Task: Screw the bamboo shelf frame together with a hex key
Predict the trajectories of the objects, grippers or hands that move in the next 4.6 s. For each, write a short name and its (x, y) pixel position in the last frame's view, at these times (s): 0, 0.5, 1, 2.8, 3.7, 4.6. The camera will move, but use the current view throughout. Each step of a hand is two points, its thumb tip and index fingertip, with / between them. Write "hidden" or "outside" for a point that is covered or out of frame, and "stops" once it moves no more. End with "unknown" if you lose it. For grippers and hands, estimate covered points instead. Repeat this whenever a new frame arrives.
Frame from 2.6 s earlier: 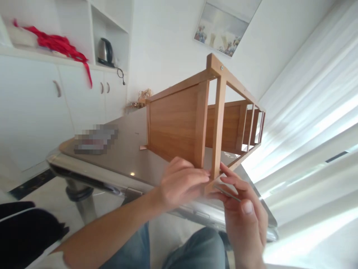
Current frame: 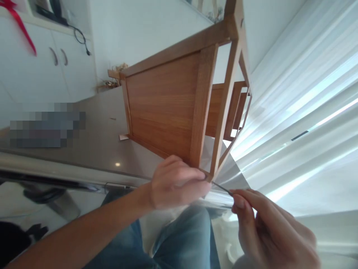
bamboo shelf frame: (187, 105) (202, 110) (198, 111) (205, 140) (202, 145) (206, 141)
metal hex key: (225, 190) (235, 197) (223, 194) (212, 207) (211, 213) (218, 211)
left hand: (201, 182)/(209, 184) (207, 188)/(211, 189) (196, 187)/(203, 189) (195, 200)/(200, 199) (183, 188)/(185, 187) (198, 212)/(204, 199)
right hand: (241, 196)/(234, 201) (234, 197)/(229, 194) (230, 216)/(225, 193) (211, 210)/(204, 211) (211, 218)/(208, 204) (221, 213)/(211, 227)

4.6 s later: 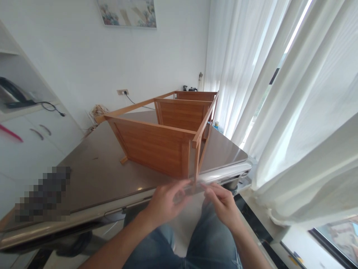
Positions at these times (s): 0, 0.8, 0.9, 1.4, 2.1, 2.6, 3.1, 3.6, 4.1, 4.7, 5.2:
bamboo shelf frame: (171, 134) (167, 132) (167, 132) (166, 132) (162, 128) (159, 129) (162, 130) (160, 130) (166, 128) (167, 130) (169, 130)
metal hex key: (206, 188) (195, 186) (193, 186) (187, 186) (190, 187) (191, 186) (188, 190) (187, 186) (192, 180) (199, 179) hidden
left hand: (189, 197)/(191, 184) (179, 190)/(181, 181) (179, 189)/(181, 181) (178, 189)/(181, 176) (179, 190)/(180, 176) (179, 190)/(180, 176) (178, 189)/(180, 175) (179, 189)/(180, 175) (187, 183)/(190, 170) (135, 160)/(133, 155) (133, 147)/(132, 140)
right hand: (207, 189)/(206, 205) (193, 191)/(190, 182) (192, 189)/(189, 182) (189, 195)/(189, 189) (194, 188)/(194, 189) (192, 192)/(194, 186) (191, 195)/(188, 191) (191, 184)/(189, 183) (195, 182)/(194, 179) (207, 176)/(203, 177) (202, 178)/(199, 177)

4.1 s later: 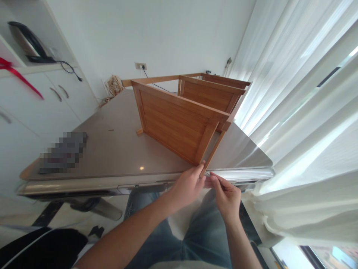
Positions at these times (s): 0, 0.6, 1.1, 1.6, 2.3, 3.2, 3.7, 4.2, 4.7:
bamboo shelf frame: (189, 114) (192, 116) (190, 117) (191, 119) (190, 117) (191, 119) (190, 119) (204, 121) (223, 130)
metal hex key: (209, 176) (217, 176) hidden hidden hidden hidden hidden hidden hidden
left hand: (204, 177)/(208, 164) (153, 142)/(151, 135) (150, 127)/(149, 119) (148, 126)/(149, 124) (147, 125)/(150, 123) (153, 147)/(152, 135) (153, 148)/(155, 134) (157, 153)/(156, 150) (172, 157)/(173, 154)
right hand: (212, 178)/(210, 174) (228, 176)/(220, 175) (222, 176)/(215, 174) (215, 177)/(213, 179) (231, 174)/(227, 186) (228, 189)/(224, 191) (223, 184)/(220, 188) (241, 181)/(237, 181) (260, 176)/(258, 176)

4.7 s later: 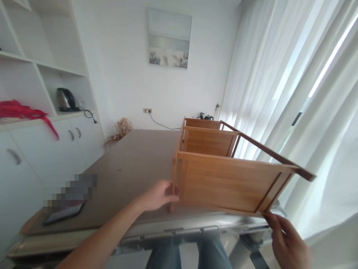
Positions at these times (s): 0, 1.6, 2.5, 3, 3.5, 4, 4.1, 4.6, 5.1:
bamboo shelf frame: (224, 166) (215, 156) (206, 151) (202, 148) (199, 143) (203, 148) (205, 148) (203, 148) (201, 147)
left hand: (180, 198)/(180, 194) (198, 200)/(196, 187) (202, 204)/(199, 197) (217, 202)/(212, 196) (235, 204)/(227, 199) (243, 208)/(240, 207) (243, 208)/(242, 208) (242, 208)/(239, 206) (241, 209)/(232, 205)
right hand: (271, 218)/(270, 217) (259, 185)/(261, 191) (251, 170)/(254, 174) (253, 181)/(252, 185) (246, 203)/(244, 215) (263, 211)/(259, 220) (263, 210)/(259, 220) (261, 226)/(260, 224) (257, 234)/(253, 229)

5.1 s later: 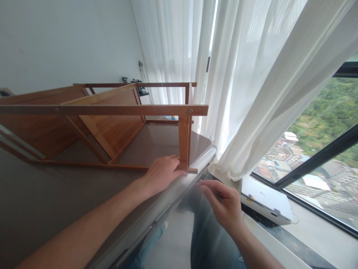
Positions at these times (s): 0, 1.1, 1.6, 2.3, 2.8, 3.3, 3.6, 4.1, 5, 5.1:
bamboo shelf frame: (112, 126) (89, 112) (66, 88) (55, 84) (57, 86) (53, 84) (49, 84) (68, 87) (69, 84) (71, 85)
metal hex key: hidden (234, 199) (279, 207) (226, 185) (215, 181) (223, 162) hidden hidden hidden hidden
left hand: (186, 170)/(178, 172) (180, 167)/(171, 164) (184, 152)/(166, 142) (187, 150)/(165, 141) (185, 148)/(163, 141) (187, 150)/(164, 142) (185, 153)/(158, 145) (183, 157)/(170, 134) (189, 164)/(187, 148) (189, 164)/(187, 148)
right hand: (202, 188)/(199, 184) (214, 187)/(209, 181) (235, 175)/(228, 168) (202, 162)/(183, 159) (197, 159)/(179, 158) (194, 151)/(189, 145) (195, 165)/(197, 137) (196, 149)/(191, 126) (194, 156)/(187, 148) (195, 157)/(187, 150)

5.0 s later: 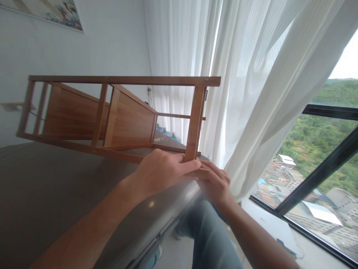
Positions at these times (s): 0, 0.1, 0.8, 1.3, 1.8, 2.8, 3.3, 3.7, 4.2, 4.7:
bamboo shelf frame: (123, 118) (124, 118) (121, 119) (115, 120) stops
metal hex key: hidden hidden (234, 179) (230, 182) (219, 183) (205, 181) (195, 181) (192, 181) (190, 190) (193, 195)
right hand: (198, 170)/(193, 164) (199, 171)/(193, 165) (235, 187)/(220, 171) (232, 179)/(215, 170) (223, 179)/(221, 179) (207, 184)/(205, 180) (204, 184)/(197, 181) (199, 189)/(194, 198) (194, 192)/(188, 193) (197, 199)/(188, 198)

